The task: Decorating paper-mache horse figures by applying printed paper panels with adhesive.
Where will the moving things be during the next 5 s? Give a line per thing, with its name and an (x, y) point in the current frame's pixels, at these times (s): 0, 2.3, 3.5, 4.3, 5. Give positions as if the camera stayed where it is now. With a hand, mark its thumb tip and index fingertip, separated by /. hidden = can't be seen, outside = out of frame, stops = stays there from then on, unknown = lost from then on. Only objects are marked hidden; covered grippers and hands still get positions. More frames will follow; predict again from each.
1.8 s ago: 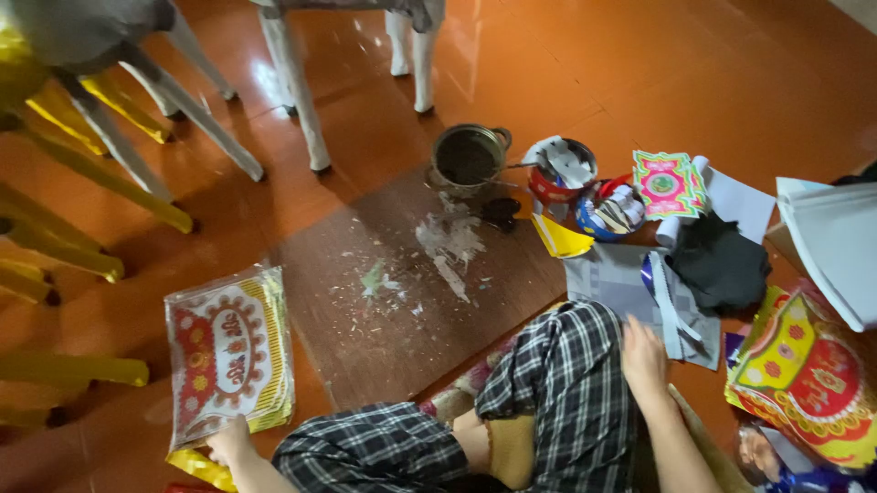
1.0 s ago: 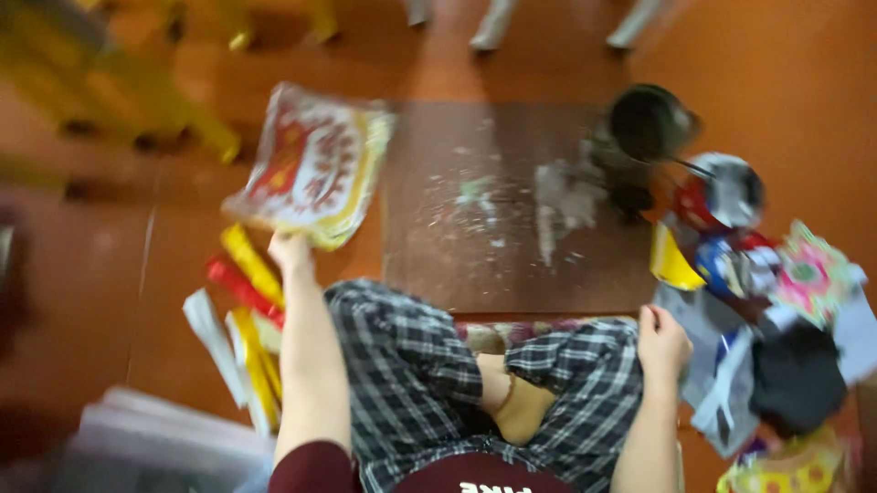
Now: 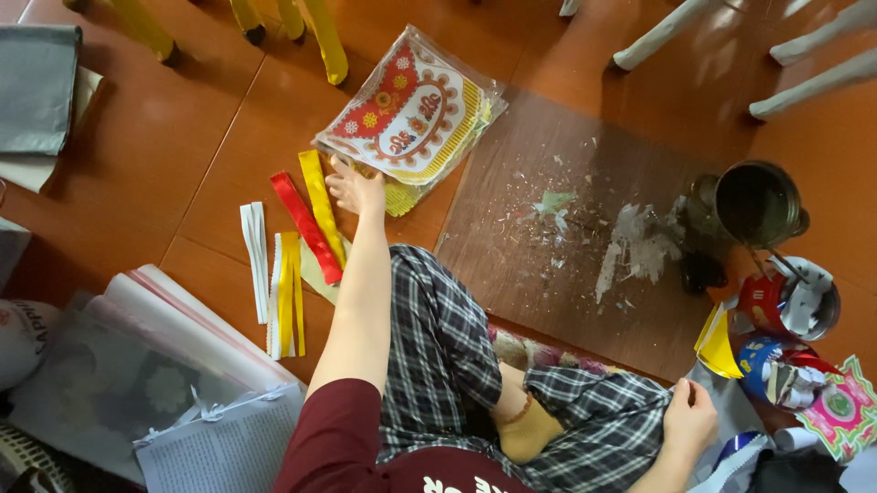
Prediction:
plastic packet of white and red printed panels: (410, 115) (155, 237) stops
stack of yellow printed paper panels: (400, 200) (400, 200) (545, 132) (599, 313) (659, 416)
clear plastic sleeve: hidden (410, 133) (450, 103) (525, 271) (567, 232)
pink and green paper cutout: hidden (424, 133) (459, 112) (523, 288) (546, 235)
yellow and red curved paper panel with white back: hidden (375, 126) (428, 84) (517, 236) (512, 189)
left hand: (381, 172)/(337, 160) (348, 194)/(353, 205) (386, 157)/(392, 137) (467, 230)/(461, 224) (449, 189)/(470, 189)
right hand: (686, 382)/(689, 383) (678, 385)/(683, 388) (665, 393)/(665, 392) (565, 304)/(574, 301) (650, 239)/(640, 242)

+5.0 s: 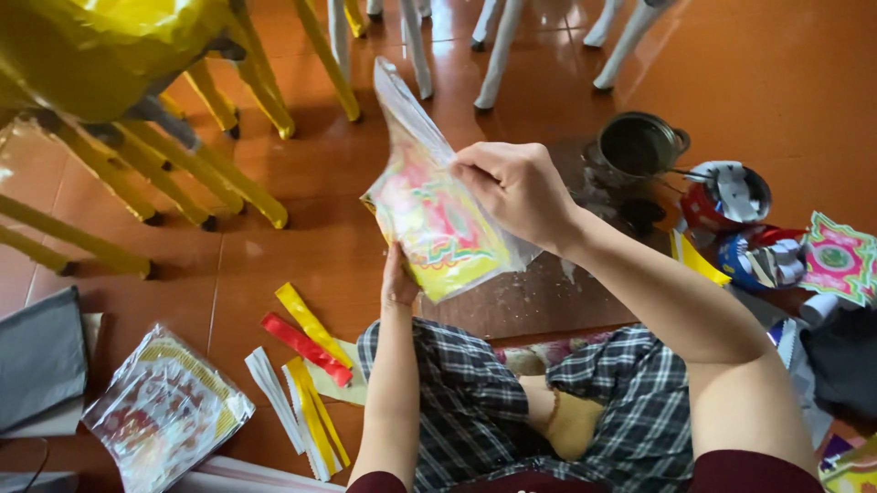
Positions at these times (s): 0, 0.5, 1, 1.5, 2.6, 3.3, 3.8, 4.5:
stack of yellow printed paper panels: (432, 226) (422, 226) (388, 274) (337, 238) (474, 260) (487, 269) (519, 252) (489, 261)
clear plastic sleeve: (441, 205) (494, 204) (498, 256) (494, 269) (556, 286) stops
pink and green paper cutout: (445, 222) (442, 241) (408, 279) (364, 245) (505, 258) (787, 367) (778, 438) hidden
yellow and red curved paper panel with white back: (408, 205) (400, 206) (373, 254) (326, 208) (462, 245) (500, 257) (538, 238) (829, 390)
left hand: (391, 243)/(409, 236) (373, 260)/(368, 258) (334, 299)/(324, 296) (276, 278)/(267, 280) (433, 274)/(410, 249) (443, 276)/(420, 252) (483, 262)/(468, 270) (435, 267)/(428, 261)
right hand: (459, 171)/(453, 176) (531, 189)/(528, 198) (558, 255)/(556, 254) (568, 256)/(570, 253) (523, 260)/(523, 241) (771, 391)/(798, 389) (674, 349)/(670, 335) (811, 452)/(804, 445)

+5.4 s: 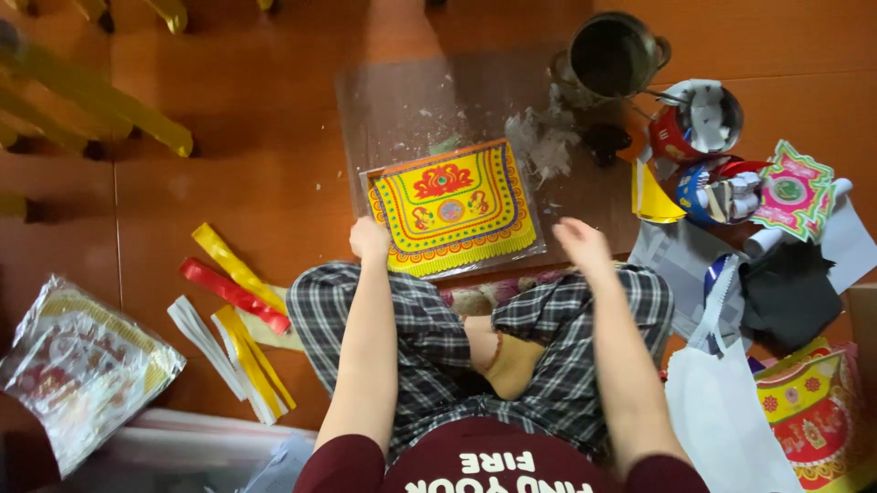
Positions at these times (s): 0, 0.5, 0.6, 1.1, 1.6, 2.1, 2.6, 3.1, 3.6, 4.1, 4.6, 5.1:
yellow paper-mache horse: hidden outside outside outside outside outside outside (347, 40) (315, 33) (286, 45) stops
left hand: (380, 225)/(373, 229) (387, 222)/(374, 222) (388, 223)/(377, 222) (384, 224)/(374, 220) (261, 164)/(228, 149) outside outside (261, 133)/(253, 123) (280, 136)/(273, 141) (282, 185)/(209, 153) (344, 260)/(343, 255) (329, 266)/(327, 270)
right hand: (556, 228)/(562, 221) (516, 214)/(531, 211) (514, 218)/(533, 208) (531, 228)/(539, 218) (416, 244)/(417, 216) (427, 252)/(430, 222) (420, 239)/(421, 212) (439, 176)/(473, 140) (436, 134)/(441, 123) (456, 173)/(467, 130) (507, 180)/(508, 162) (562, 122)/(563, 111)

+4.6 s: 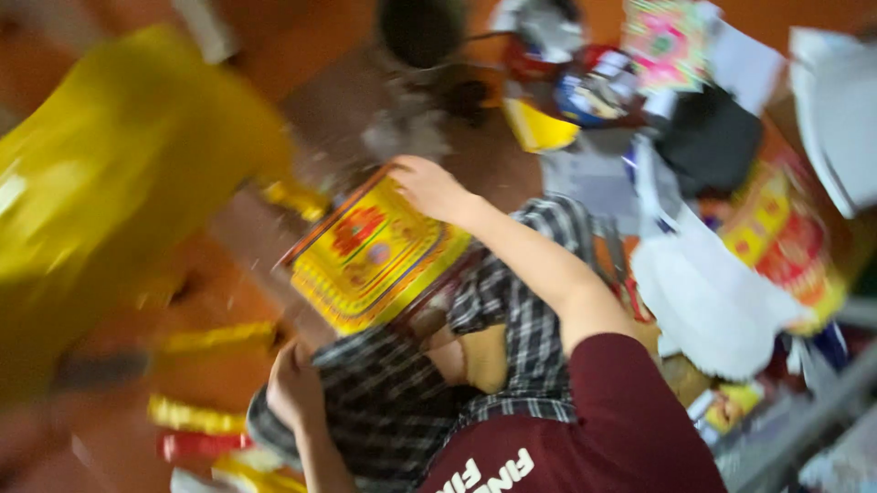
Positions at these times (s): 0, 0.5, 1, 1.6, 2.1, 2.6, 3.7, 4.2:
yellow paper-mache horse: (116, 205) (116, 205) (116, 205) (116, 205) (120, 174) (123, 173) (100, 194) (101, 189)
thin dark glue brush: (457, 69) (457, 69) (424, 76) (223, 153) outside outside (293, 164) (295, 203)
left hand: (298, 350)/(297, 344) (290, 361)/(292, 364) (288, 352)/(286, 351) (247, 326)/(187, 346) (244, 324)/(221, 333) (244, 318)/(222, 328) (256, 310)/(222, 321) (257, 308)/(226, 318)
right hand: (400, 193)/(391, 177) (416, 114)/(411, 104) (453, 112)/(445, 87) (328, 191)/(302, 191) outside outside (336, 195)/(333, 190) (304, 223)/(305, 218)

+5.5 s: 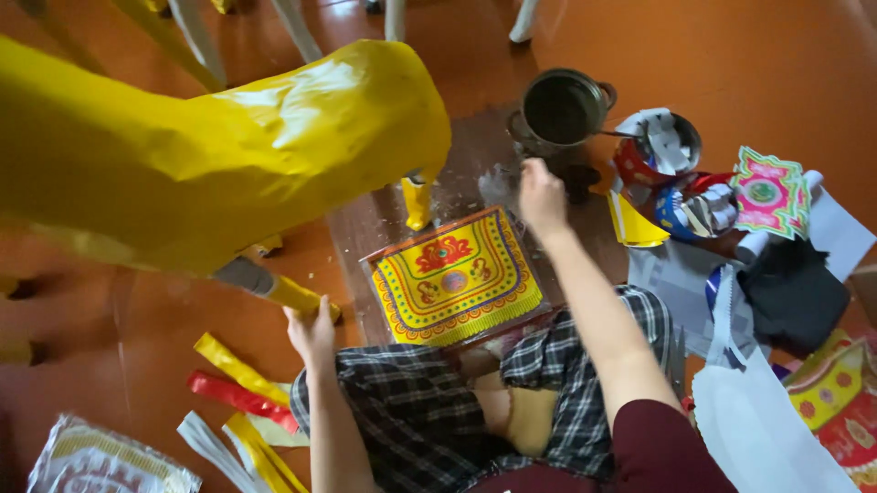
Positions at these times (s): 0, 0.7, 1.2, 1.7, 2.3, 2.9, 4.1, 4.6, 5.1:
yellow paper-mache horse: (254, 157) (260, 141) (263, 139) (259, 204) stops
thin dark glue brush: (523, 151) (578, 114) (546, 142) hidden hidden hidden (461, 287) (432, 314) (414, 335)
left hand: (329, 298)/(296, 296) (308, 299)/(289, 300) (309, 298)/(283, 300) (394, 314)/(376, 292) (433, 327)/(391, 286) (441, 328)/(394, 289) (432, 310)/(431, 302) (406, 335)/(406, 327) (380, 327)/(378, 323)
right hand: (523, 176)/(519, 169) (579, 128)/(581, 129) (574, 161)/(572, 154) (539, 180)/(531, 181) (528, 211)/(518, 204) (519, 270)/(513, 269) (481, 332)/(482, 321) (456, 369)/(452, 364) (448, 389)/(448, 381)

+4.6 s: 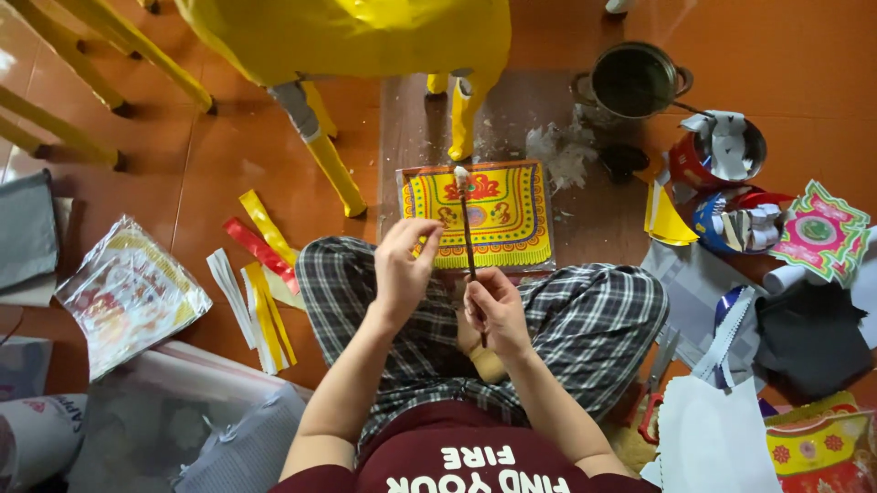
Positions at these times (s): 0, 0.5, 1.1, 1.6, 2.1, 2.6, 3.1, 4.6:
thin dark glue brush: (467, 230) (445, 242) (443, 247) (436, 244) (438, 241) (440, 240) (440, 239) (509, 206)
left hand: (442, 231)/(444, 224) (422, 214)/(422, 209) (418, 215)/(419, 212) (401, 205)/(409, 209) (400, 194)/(403, 199) (399, 196)/(406, 201) (403, 201)/(409, 202) (436, 219)/(445, 193)
right hand: (472, 284)/(470, 279) (459, 298)/(462, 291) (459, 298)/(461, 291) (456, 293)/(455, 290) (459, 286)/(458, 285) (470, 283)/(456, 288) (466, 287)/(458, 276) (534, 229)/(533, 220)

